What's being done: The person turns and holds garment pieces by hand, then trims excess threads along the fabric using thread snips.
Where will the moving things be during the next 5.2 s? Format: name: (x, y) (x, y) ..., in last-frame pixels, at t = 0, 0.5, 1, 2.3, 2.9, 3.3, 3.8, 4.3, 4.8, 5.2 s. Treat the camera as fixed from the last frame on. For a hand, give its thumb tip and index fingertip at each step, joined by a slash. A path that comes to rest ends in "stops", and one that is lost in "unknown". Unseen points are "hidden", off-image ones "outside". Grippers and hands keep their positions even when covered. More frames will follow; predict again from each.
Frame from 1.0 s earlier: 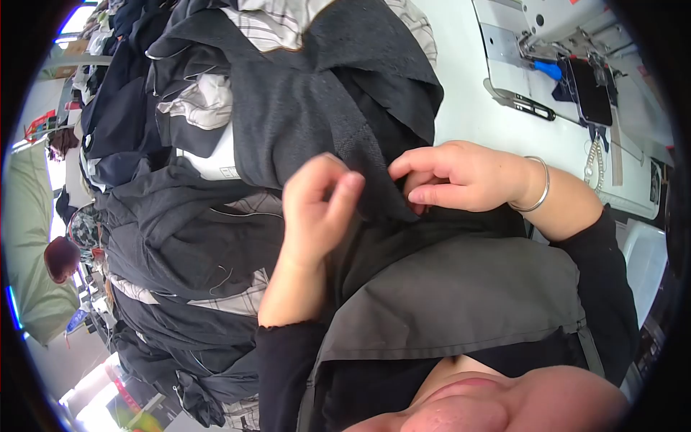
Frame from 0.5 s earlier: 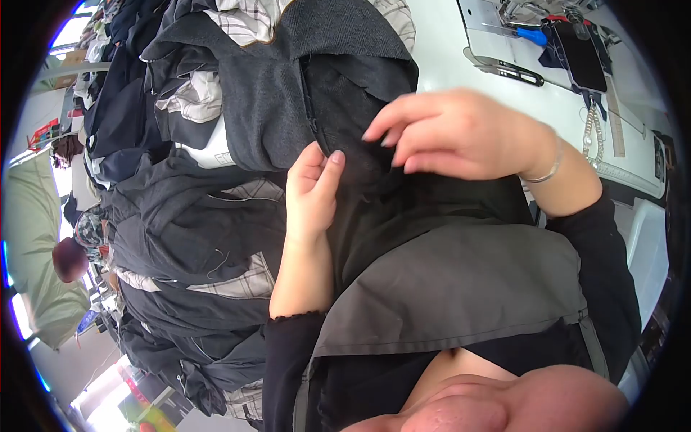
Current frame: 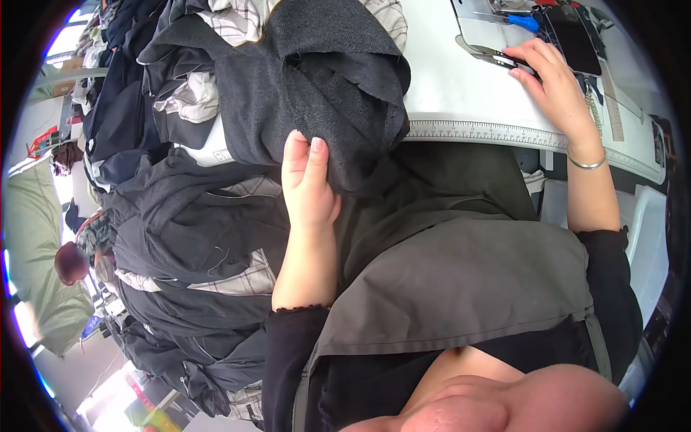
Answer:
black thread snips: (505, 60) (415, 74) (348, 94) (348, 101) (348, 102) (348, 102) (349, 102) (349, 103) (358, 96) (364, 123)
left hand: (319, 143)/(318, 124) (321, 152)/(308, 122) (331, 146)/(317, 112) (330, 148)/(321, 114) (331, 150)/(321, 121) (334, 150)/(316, 119) (331, 152)/(316, 122) (337, 155)/(323, 127) (337, 156)/(331, 134) (337, 164)/(338, 146)
right hand: (521, 73)/(513, 53) (419, 82)/(394, 61) (363, 100)/(351, 78) (369, 107)/(352, 87) (371, 108)/(351, 88) (366, 113)/(350, 89) (368, 109)/(352, 89) (367, 110)/(351, 91) (370, 108)/(355, 81) (376, 133)/(365, 107)

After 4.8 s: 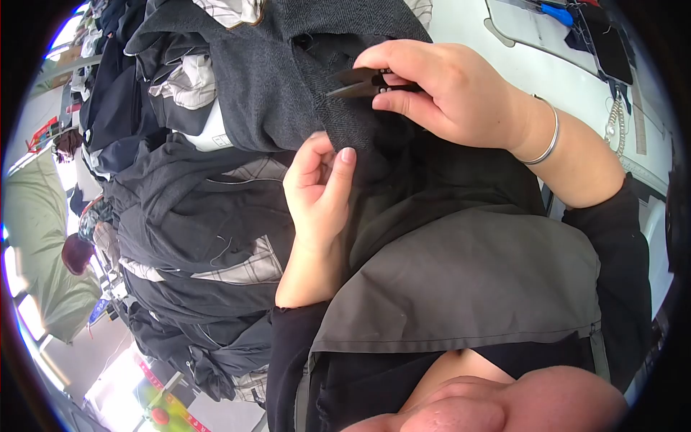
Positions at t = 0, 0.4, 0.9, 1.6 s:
black thread snips: (371, 83) (378, 115) (377, 118) (378, 75)
left hand: (346, 149)/(339, 124) (346, 160)/(347, 140) (350, 161)/(335, 129) (389, 111)/(370, 120)
right hand: (386, 99)/(368, 67) (391, 127)/(380, 99) (396, 131)/(387, 105) (356, 90)/(381, 96)

